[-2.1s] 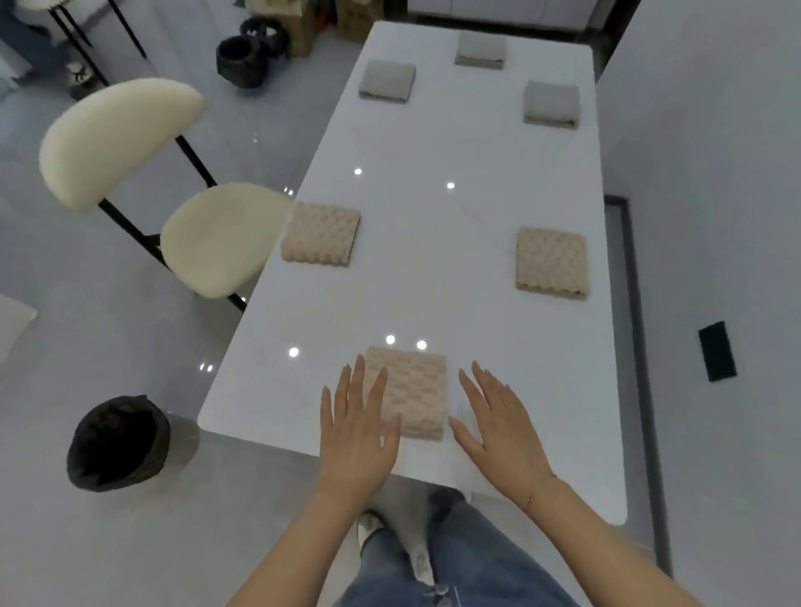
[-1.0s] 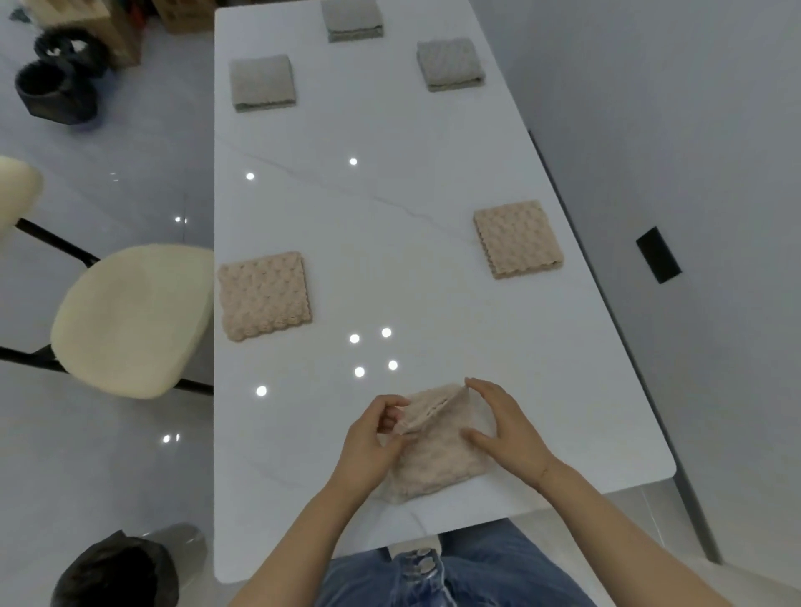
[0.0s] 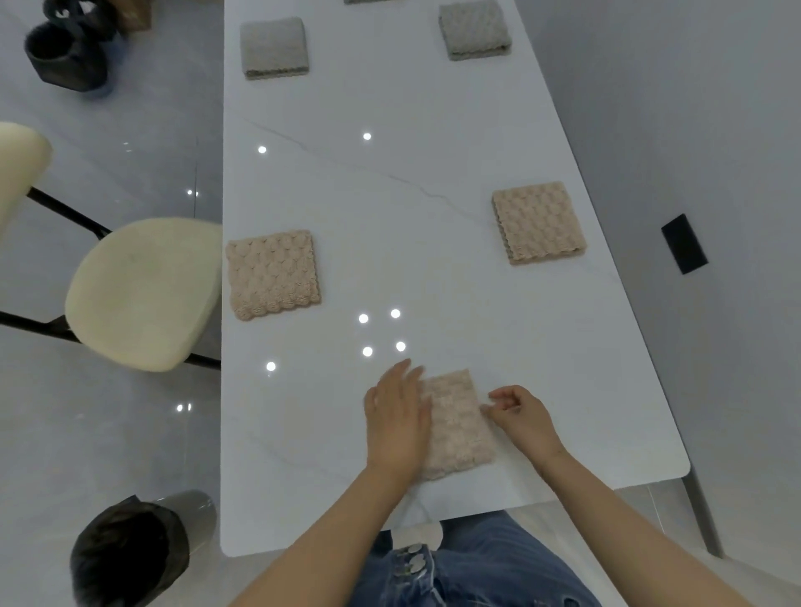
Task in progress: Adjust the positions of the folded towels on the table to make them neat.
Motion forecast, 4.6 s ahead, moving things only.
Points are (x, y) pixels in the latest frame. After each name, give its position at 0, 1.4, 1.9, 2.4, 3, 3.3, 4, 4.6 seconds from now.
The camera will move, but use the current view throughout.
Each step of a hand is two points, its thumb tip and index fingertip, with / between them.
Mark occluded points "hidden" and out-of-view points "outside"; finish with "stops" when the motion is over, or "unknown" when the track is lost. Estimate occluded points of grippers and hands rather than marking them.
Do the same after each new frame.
left hand: (420, 396)/(418, 370) (410, 445)/(394, 434) (413, 438)/(406, 431) (422, 437)/(414, 428) (415, 427)/(397, 414) (407, 412)/(407, 405) (399, 393)/(402, 396) (415, 438)/(406, 436)
right hand: (481, 405)/(488, 397) (472, 432)/(480, 420) (486, 435)/(493, 428) (494, 435)/(500, 427) (497, 416)/(503, 407) (481, 406)/(485, 402) (488, 389)/(490, 391) (493, 441)/(494, 427)

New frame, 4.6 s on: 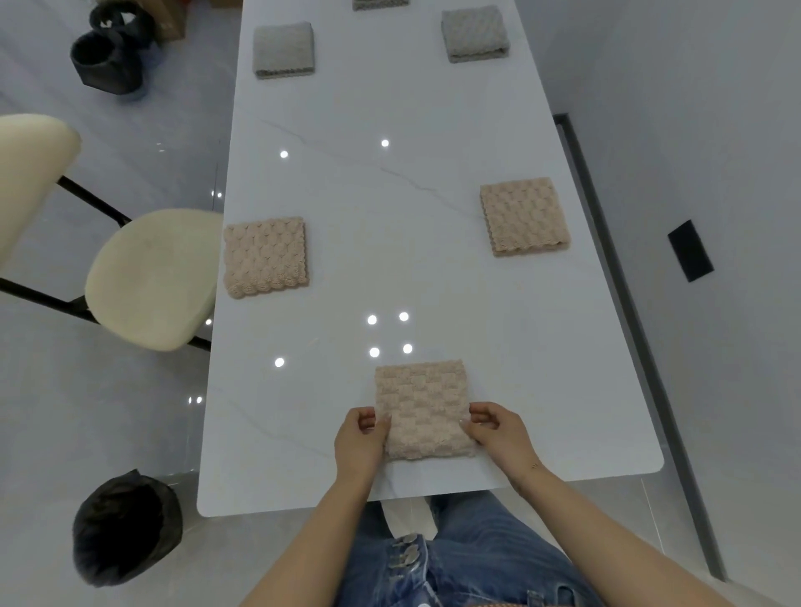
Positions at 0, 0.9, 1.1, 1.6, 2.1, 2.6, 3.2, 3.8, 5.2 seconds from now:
folded beige towel: (265, 257) (265, 257) (265, 257) (265, 257) (265, 257) (265, 257) (265, 257) (264, 253) (286, 252)
left hand: (386, 413)/(378, 412) (256, 380)/(258, 336) (216, 380)/(221, 331) (217, 348)/(232, 307) (189, 292)/(220, 262) (192, 242)/(230, 225) (248, 197)/(281, 176) (282, 166)/(314, 154) (300, 214)/(311, 209)
right hand: (462, 422)/(465, 408) (327, 400)/(363, 355) (283, 405)/(327, 360) (271, 379)/(321, 345) (194, 318)/(256, 305) (195, 279)/(271, 280) (252, 241)/(308, 252) (270, 227)/(310, 228) (297, 253)/(298, 263)

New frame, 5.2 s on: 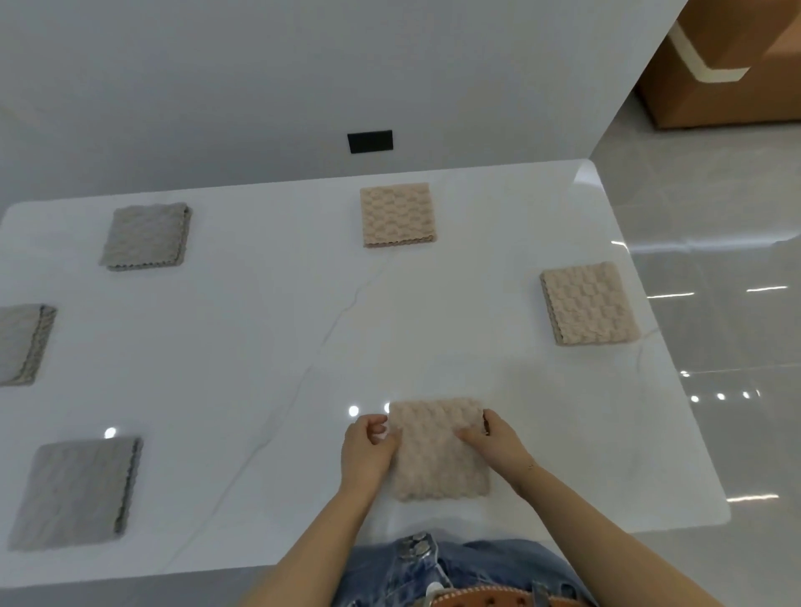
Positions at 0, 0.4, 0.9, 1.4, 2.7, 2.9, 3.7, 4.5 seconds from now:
left hand: (398, 427)/(386, 417) (414, 430)/(413, 428) (399, 413)/(395, 415) (396, 404)/(384, 405) (387, 474)/(382, 478) (387, 476)/(383, 478) (386, 498)/(385, 497) (386, 414)/(382, 415)
right hand: (455, 424)/(462, 426) (460, 432)/(457, 383) (466, 412)/(488, 419) (469, 405)/(481, 405) (464, 470)/(471, 474) (465, 471)/(472, 475) (469, 478)/(476, 482) (456, 406)/(460, 407)

